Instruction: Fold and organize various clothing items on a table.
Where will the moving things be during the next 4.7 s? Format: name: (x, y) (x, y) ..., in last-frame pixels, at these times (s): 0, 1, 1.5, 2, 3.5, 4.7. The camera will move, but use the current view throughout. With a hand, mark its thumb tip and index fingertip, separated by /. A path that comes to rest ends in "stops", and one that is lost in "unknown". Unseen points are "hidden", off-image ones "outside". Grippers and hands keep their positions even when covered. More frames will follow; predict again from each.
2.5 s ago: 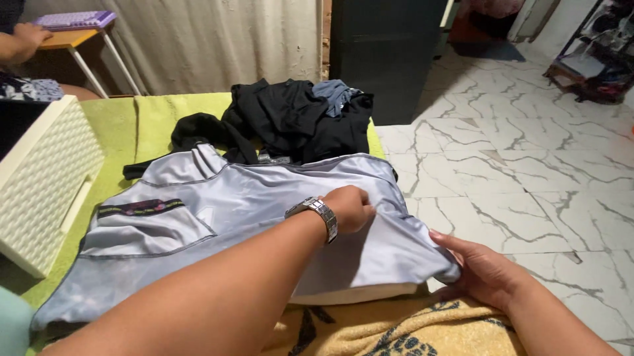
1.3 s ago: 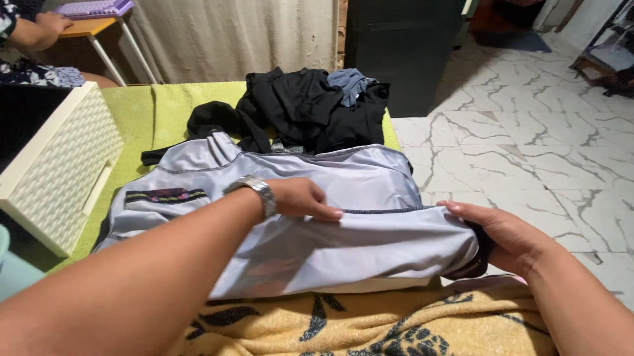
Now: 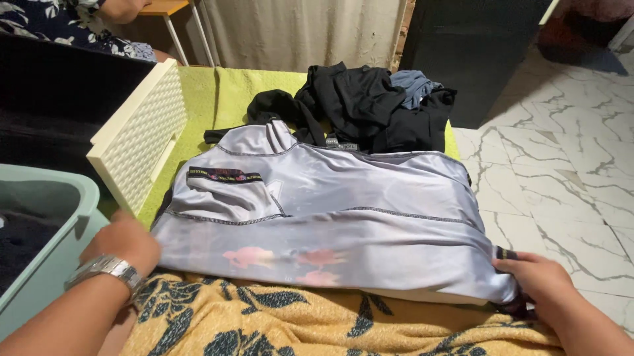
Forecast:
light gray printed T-shirt: (322, 218) (324, 204) (319, 209) (334, 211) (328, 240) (337, 234)
left hand: (148, 233)/(133, 224) (354, 261)/(321, 210) (436, 286)/(423, 229) (319, 157)/(305, 141) (156, 236)/(154, 235) (328, 183)/(325, 184)
right hand: (498, 259)/(501, 259) (396, 226)/(420, 197) (480, 228)/(491, 216) (465, 177)/(477, 165) (507, 265)/(510, 257) (519, 216)/(527, 219)

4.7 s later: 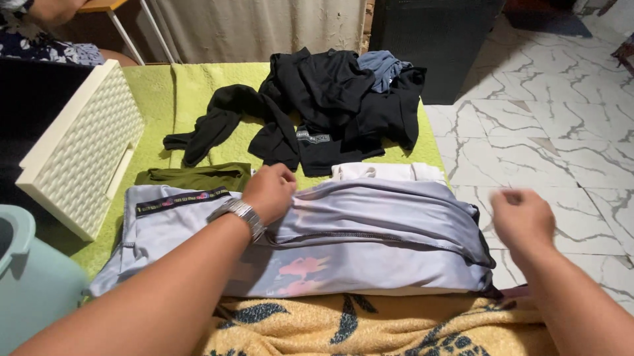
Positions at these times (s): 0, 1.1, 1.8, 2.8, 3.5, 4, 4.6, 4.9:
light gray printed T-shirt: (307, 240) (263, 234) (280, 226) (281, 249) (302, 243) (297, 243) (302, 249) (300, 254)
left hand: (292, 187)/(289, 187) (144, 236)/(140, 235) (145, 207)/(140, 210) (208, 226)/(170, 192) (263, 199)/(254, 200) (277, 235)/(273, 217) (269, 261)/(266, 255) (275, 262)/(276, 251)
right hand: (492, 199)/(500, 201) (176, 228)/(193, 190) (186, 215)/(197, 190) (398, 222)/(431, 192) (439, 242)/(463, 263) (475, 221)/(476, 210) (496, 209)/(495, 218) (462, 208)/(464, 205)

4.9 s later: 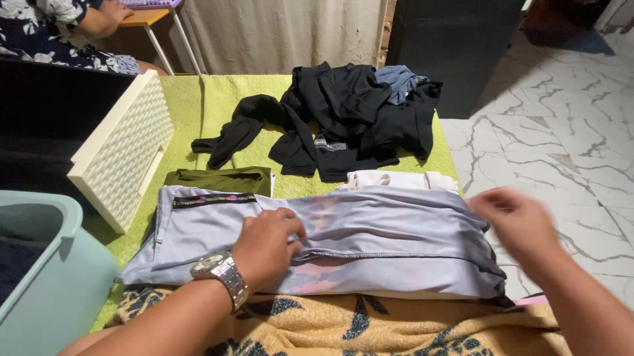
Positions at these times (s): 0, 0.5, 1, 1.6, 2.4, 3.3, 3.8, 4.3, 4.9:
light gray printed T-shirt: (322, 244) (311, 241) (304, 241) (308, 243) (310, 242) (308, 231) (310, 234) (304, 240) (300, 246)
left hand: (300, 250)/(300, 240) (255, 260)/(245, 216) (245, 262)/(243, 221) (244, 232)/(212, 199) (324, 188)/(324, 182) (420, 231)/(401, 184) (427, 225)/(421, 203) (371, 247)/(352, 209) (235, 232)/(210, 205)
right hand: (474, 207)/(475, 205) (388, 234)/(407, 201) (367, 206)/(410, 176) (330, 218)/(365, 178) (405, 199)/(411, 179) (416, 188)/(421, 175) (441, 190)/(448, 167) (416, 220)/(424, 192) (383, 229)/(396, 203)

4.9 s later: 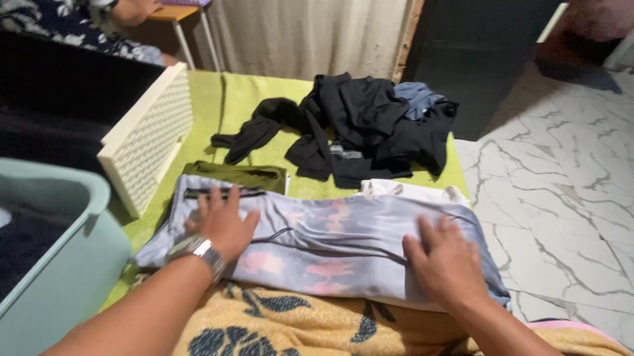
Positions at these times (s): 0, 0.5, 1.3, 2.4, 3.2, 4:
light gray printed T-shirt: (322, 245) (320, 239) (362, 245) (357, 245) (362, 239) (298, 237)
left hand: (260, 223)/(238, 194) (424, 258)/(426, 223) (530, 309)/(529, 299) (517, 315)/(514, 305) (552, 264)/(538, 262) (333, 272)/(348, 282)
right hand: (408, 239)/(422, 216) (469, 237)/(478, 229) (528, 246)/(512, 258) (506, 250)/(497, 275) (534, 199)/(524, 204) (360, 197)/(368, 186)

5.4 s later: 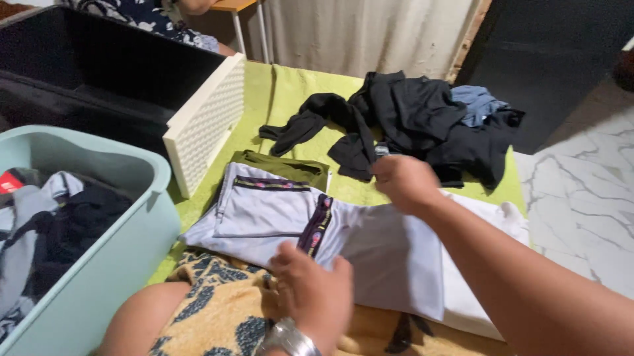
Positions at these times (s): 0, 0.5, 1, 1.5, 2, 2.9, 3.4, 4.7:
light gray printed T-shirt: (322, 237) (320, 237) (262, 215) (253, 212) (251, 207) (248, 206) (254, 194) (288, 142)
left hand: (342, 259)/(304, 257) (428, 293)/(415, 273) (330, 206)/(323, 208) (192, 214)/(187, 212) (202, 217)/(191, 213) (278, 250)/(264, 233) (221, 157)/(247, 182) (261, 119)/(271, 113)
right hand: (378, 190)/(379, 173) (424, 218)/(442, 229) (374, 151)/(388, 157) (231, 144)/(237, 144) (273, 211)/(285, 179) (295, 211)/(300, 222) (260, 193)/(266, 180) (298, 179)/(312, 160)

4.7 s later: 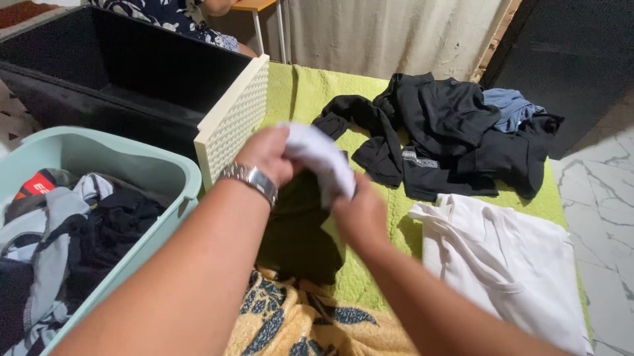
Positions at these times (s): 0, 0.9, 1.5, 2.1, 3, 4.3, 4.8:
light gray printed T-shirt: (319, 158) (286, 212) (299, 198) stops
white tank top: (500, 267) (500, 267) (500, 267) (556, 294) (525, 294) (500, 285) (500, 285)
black long-sleeved garment: (374, 121) (374, 121) (374, 121) (374, 121) (374, 121) (444, 115) (463, 115)
left hand: (287, 130)/(296, 123) (229, 228)/(227, 235) (377, 219)/(378, 206) (486, 219)/(465, 212) (475, 294)/(446, 289) (460, 143)/(477, 104) (283, 82)/(300, 62)
right hand: (328, 197)/(342, 176) (316, 221)/(327, 230) (456, 223)/(467, 211) (544, 227)/(549, 232) (524, 294)/(538, 270) (566, 91)/(527, 85) outside

